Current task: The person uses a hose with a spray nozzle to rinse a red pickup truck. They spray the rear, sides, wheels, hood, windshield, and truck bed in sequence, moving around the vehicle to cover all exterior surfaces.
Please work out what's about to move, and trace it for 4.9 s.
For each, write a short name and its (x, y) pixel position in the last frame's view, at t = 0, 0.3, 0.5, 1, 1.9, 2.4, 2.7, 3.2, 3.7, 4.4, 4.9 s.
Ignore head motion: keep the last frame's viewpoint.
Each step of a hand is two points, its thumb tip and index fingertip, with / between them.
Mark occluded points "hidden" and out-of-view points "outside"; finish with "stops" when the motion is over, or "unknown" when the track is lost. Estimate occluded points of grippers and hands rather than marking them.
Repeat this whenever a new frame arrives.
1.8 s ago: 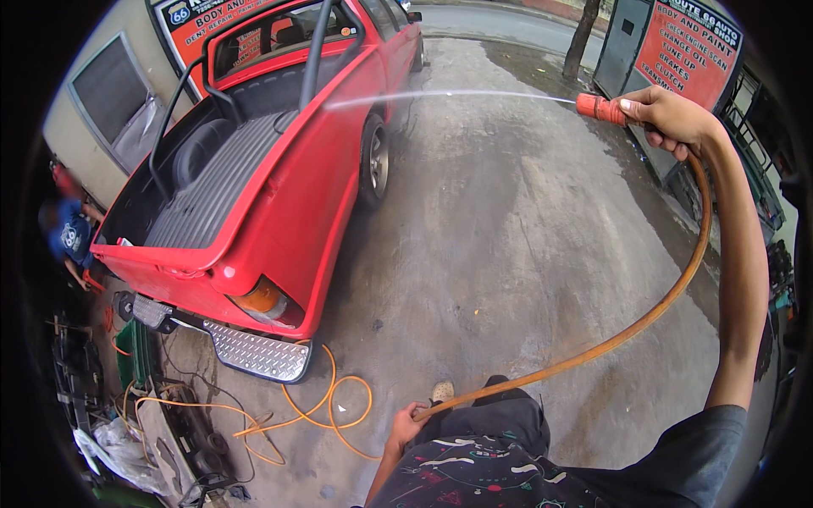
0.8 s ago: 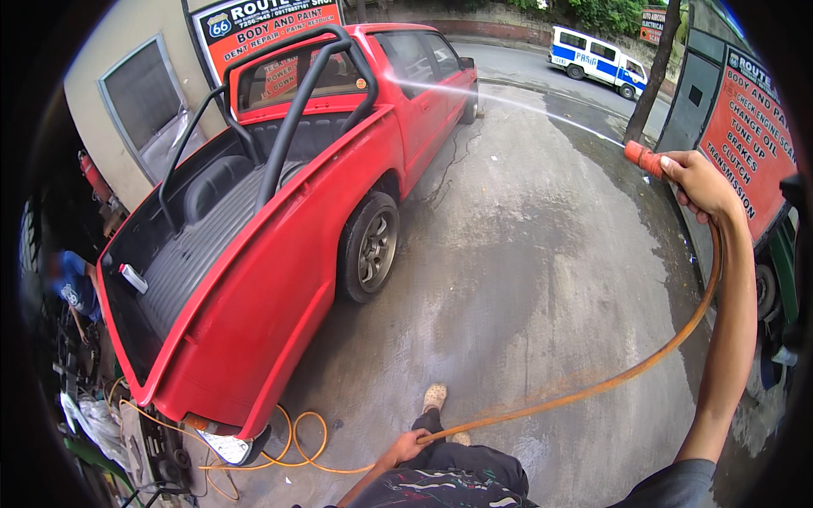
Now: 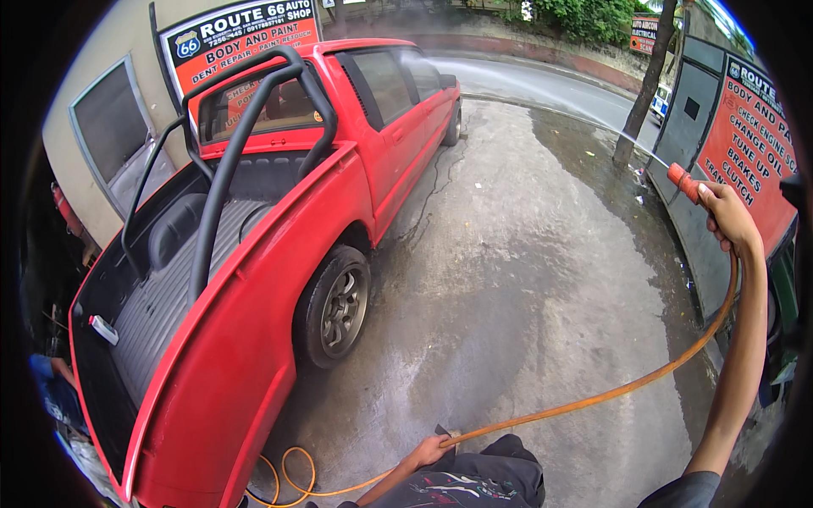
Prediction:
red spray nozzle: (683, 183) (664, 180) (649, 201) (639, 234) (533, 208) (553, 218) (559, 238) (559, 236) (556, 243) (565, 245) (561, 279)
orange garden hose: (559, 410) (579, 374) (591, 359) (643, 329) (526, 309) (555, 312) (576, 317) (582, 310) (582, 318) (583, 324) (582, 358)
left hand: (453, 446)/(451, 444) (465, 427)/(460, 427) (475, 414)/(472, 415) (485, 410)/(482, 408) (469, 395)/(464, 401) (510, 396)/(504, 401) (542, 396)/(536, 401) (551, 385)/(546, 390) (556, 389)/(552, 394) (553, 399)/(550, 402) (548, 428)/(542, 434)
right hand: (701, 186)/(694, 194) (677, 181)/(670, 186) (663, 203)/(657, 209) (651, 231)/(646, 235) (538, 208)/(538, 211) (558, 219)/(557, 222) (567, 237)/(563, 237) (565, 235)/(560, 234) (562, 240)/(556, 239) (572, 243)/(565, 239) (569, 277)/(563, 271)

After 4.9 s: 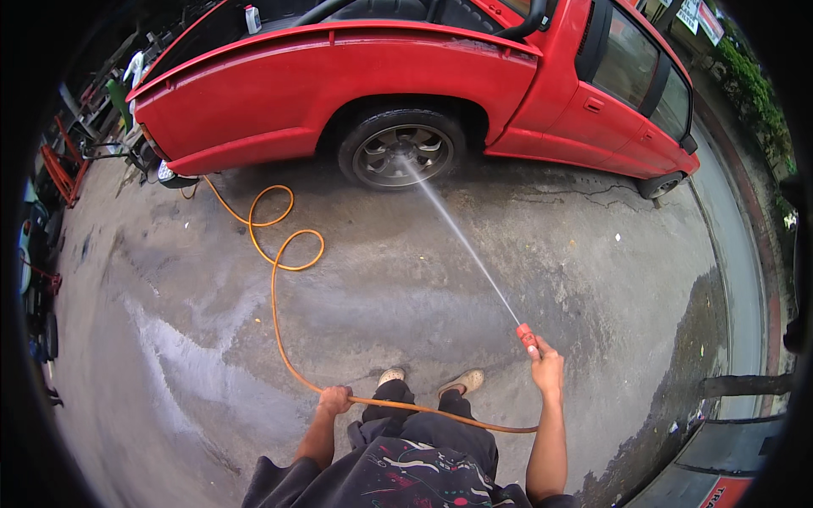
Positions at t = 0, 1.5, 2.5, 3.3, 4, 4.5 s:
red spray nozzle: (527, 338) (510, 402) (546, 380) (498, 345) (519, 303) (522, 317)
orange garden hose: (438, 411) (409, 435) (407, 437) (416, 430) (466, 415) (469, 423)
left hand: (354, 401)/(348, 398) (332, 420)/(328, 414) (321, 417)/(320, 413) (302, 435)/(296, 434) (366, 442)/(360, 437) (367, 451)/(361, 445)
right hand: (532, 348)/(539, 337) (511, 414)/(522, 402) (543, 396)/(553, 386) (504, 352)/(502, 347) (528, 308)/(527, 302) (531, 322)/(525, 318)

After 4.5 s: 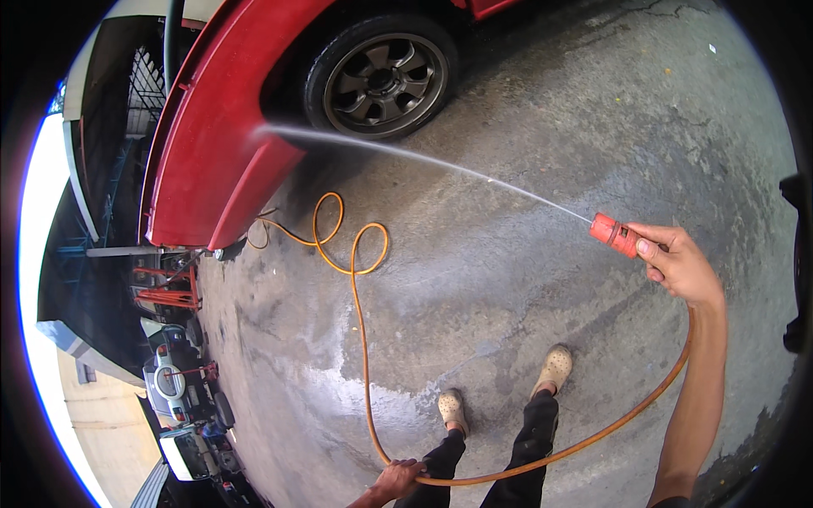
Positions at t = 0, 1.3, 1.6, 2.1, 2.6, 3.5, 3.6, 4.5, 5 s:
red spray nozzle: (615, 235) (623, 240) (623, 270) (725, 404) hidden hidden hidden hidden hidden
orange garden hose: (533, 466) (515, 463) (494, 476) outside outside hidden hidden hidden hidden
left hand: (427, 477)/(422, 470) (403, 475)/(404, 468) (397, 472)/(397, 465) (396, 451)/(395, 443) (463, 444)/(467, 429) (758, 361)/(738, 354) (780, 299)/(758, 305) unknown
right hand: (635, 243)/(625, 232) (635, 257)/(632, 245) (631, 288)/(631, 277) (729, 426)/(736, 389) unknown

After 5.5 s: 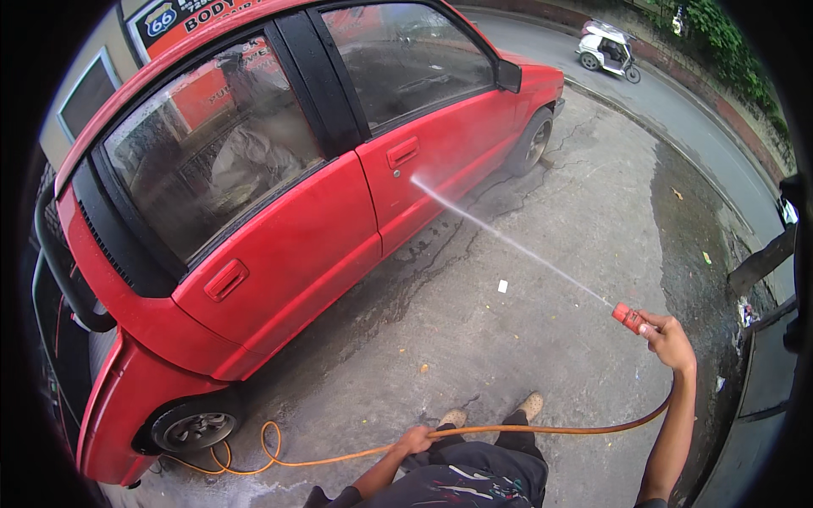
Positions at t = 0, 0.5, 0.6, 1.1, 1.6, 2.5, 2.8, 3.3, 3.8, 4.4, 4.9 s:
red spray nozzle: (630, 319) (663, 278) (663, 272) (595, 270) (654, 198) (637, 172) (694, 156) (728, 160) (668, 140) (651, 149) (640, 178)
orange garden hose: (546, 429) (593, 395) (605, 389) (579, 368) (622, 308) (645, 264) (671, 243) (704, 227) (662, 207) (650, 205) (657, 230)
left hand: (440, 439)/(440, 435) (475, 437)/(473, 432) (480, 439)/(478, 434) (491, 434)/(486, 434) (537, 367)/(534, 366) (586, 331)/(582, 332) (633, 275)/(628, 274) (654, 258)/(650, 259) (612, 248)/(609, 247) (609, 238)/(607, 238) (631, 258)/(625, 256)
right hand: (641, 329)/(639, 317) (669, 287)/(666, 280) (674, 277)/(671, 271) (608, 273)/(600, 265) (659, 197)/(657, 199) (646, 170)/(639, 170) (697, 153)/(694, 155) (733, 156)/(731, 159) (672, 138)/(672, 143) (655, 147)/(654, 152) (645, 177)/(643, 183)

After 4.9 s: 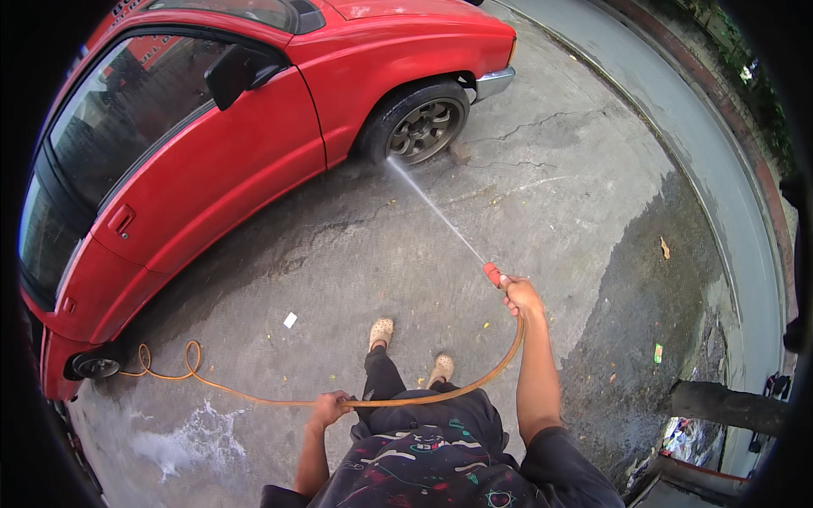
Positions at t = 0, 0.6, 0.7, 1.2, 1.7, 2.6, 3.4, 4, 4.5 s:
red spray nozzle: (494, 274) (546, 287) (550, 289) (560, 295) (553, 276) (530, 284) (510, 289) (533, 292) (519, 293)
orange garden hose: (438, 398) (472, 407) (478, 411) (478, 414) (477, 406) (464, 413) (452, 416) (466, 411) (462, 416)
left hand: (352, 410)/(347, 401) (384, 423)/(381, 414) (386, 426)/(383, 416) (379, 428)/(380, 418) (380, 428)/(380, 416) (372, 431)/(369, 421) (370, 436)/(368, 425) (381, 433)/(379, 422) (380, 436)/(379, 424)
right hand: (503, 278)/(499, 284) (554, 291)/(547, 294) (560, 293)/(553, 296) (569, 301)/(561, 302) (563, 285)/(554, 285) (540, 291)/(531, 292) (519, 293)/(513, 296) (540, 296)/(535, 299) (529, 296)/(523, 302)

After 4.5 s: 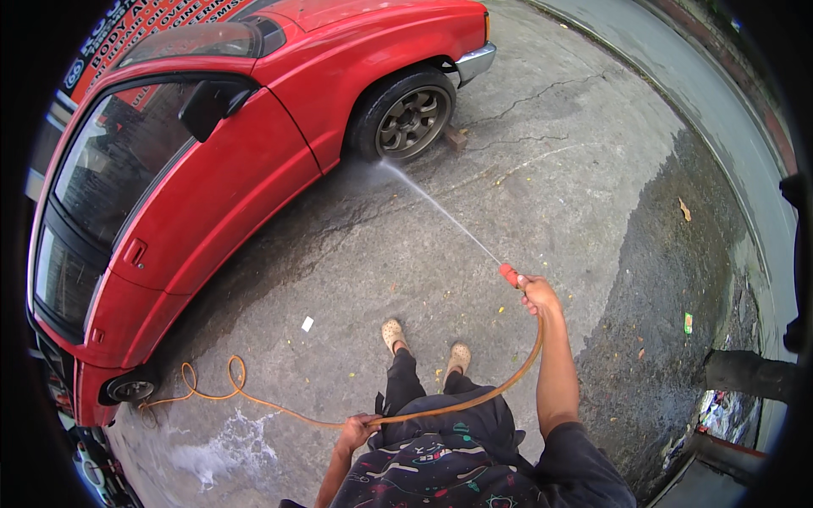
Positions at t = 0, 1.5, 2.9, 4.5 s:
red spray nozzle: (509, 274) (521, 270) (460, 162) (501, 171)
orange garden hose: (457, 406) (462, 404) (438, 284) (492, 250)
left hand: (381, 429)/(381, 417) (377, 427)/(377, 416) (378, 332)/(378, 322) (431, 306)/(429, 301)
right hand: (519, 276)/(516, 283) (531, 275)/(525, 277) (464, 160)/(469, 161) (505, 173)/(504, 173)

